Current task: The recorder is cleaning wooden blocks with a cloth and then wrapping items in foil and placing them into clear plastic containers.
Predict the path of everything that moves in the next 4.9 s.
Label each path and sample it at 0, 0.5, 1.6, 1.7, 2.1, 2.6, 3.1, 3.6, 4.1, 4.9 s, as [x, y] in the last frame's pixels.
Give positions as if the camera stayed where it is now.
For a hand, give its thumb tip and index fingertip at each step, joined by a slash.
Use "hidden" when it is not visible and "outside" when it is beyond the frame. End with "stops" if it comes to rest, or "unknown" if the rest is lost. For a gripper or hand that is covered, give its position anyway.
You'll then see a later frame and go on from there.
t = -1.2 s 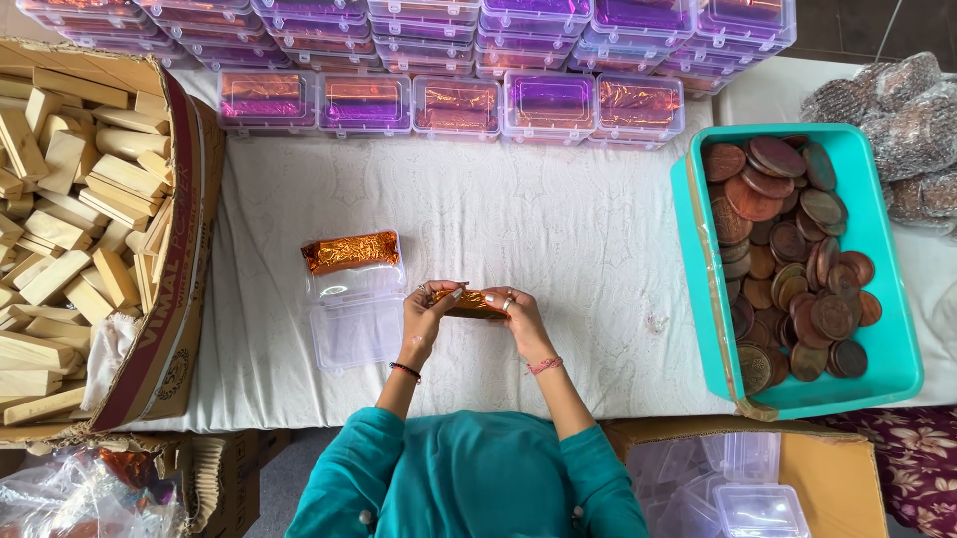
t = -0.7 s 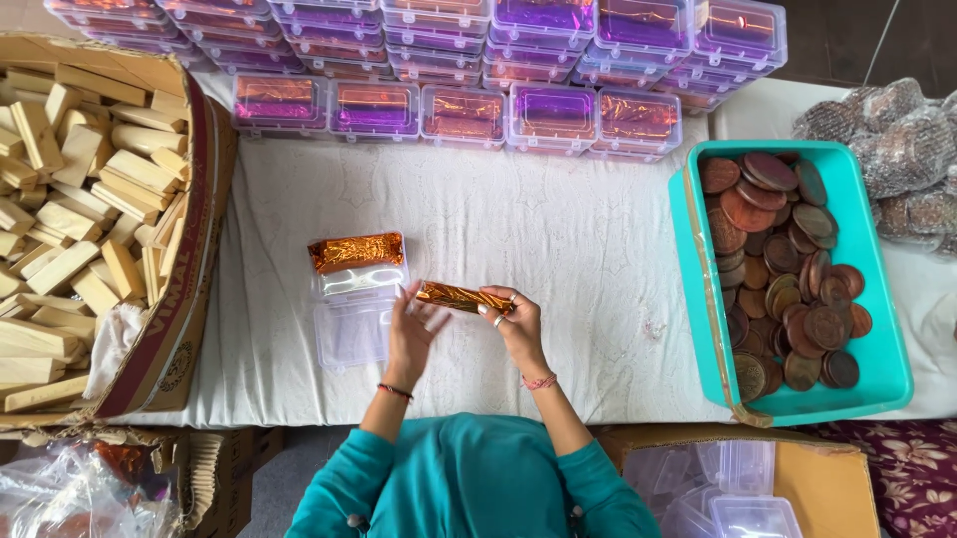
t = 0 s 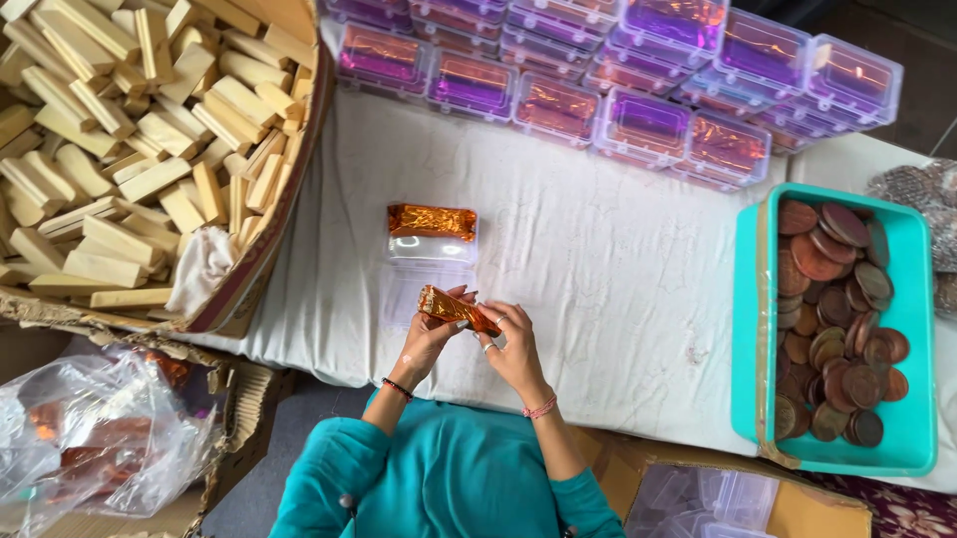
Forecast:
orange foil-wrapped block: [458, 311] [406, 246] [412, 233] [417, 235] [413, 236] [412, 238] [416, 240] stops
clear plastic hinged container: [429, 262] [429, 262] [429, 262] [429, 262] [429, 262] [429, 262] [429, 262] [429, 262] [429, 257] [435, 235]
left hand: [461, 322]/[462, 287] [344, 304]/[349, 286] [392, 245]/[390, 247] [391, 250]/[393, 256] [386, 231]/[385, 226] [393, 235]/[394, 230] [396, 246]/[395, 240] [388, 248]/[390, 236] [374, 264]/[362, 267] [392, 253]/[378, 228]
right hand: [479, 334]/[479, 305] [423, 261]/[418, 238] [428, 246]/[425, 227] [430, 245]/[427, 227] [428, 246]/[426, 227] [430, 246]/[425, 231] [432, 249]/[427, 239] [437, 248]/[437, 236] [470, 286]/[476, 272] [428, 249]/[446, 216]

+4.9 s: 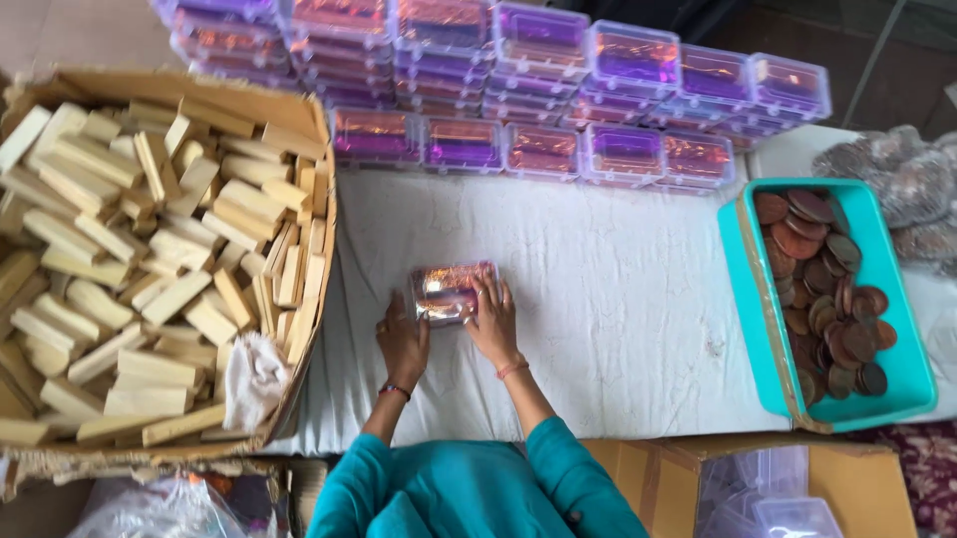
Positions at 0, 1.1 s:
orange foil-wrapped block: [453, 305] [539, 405]
clear plastic hinged container: [455, 293] [523, 403]
left hand: [427, 321]/[408, 299] [510, 356]/[514, 341]
right hand: [464, 310]/[476, 275] [552, 358]/[541, 364]

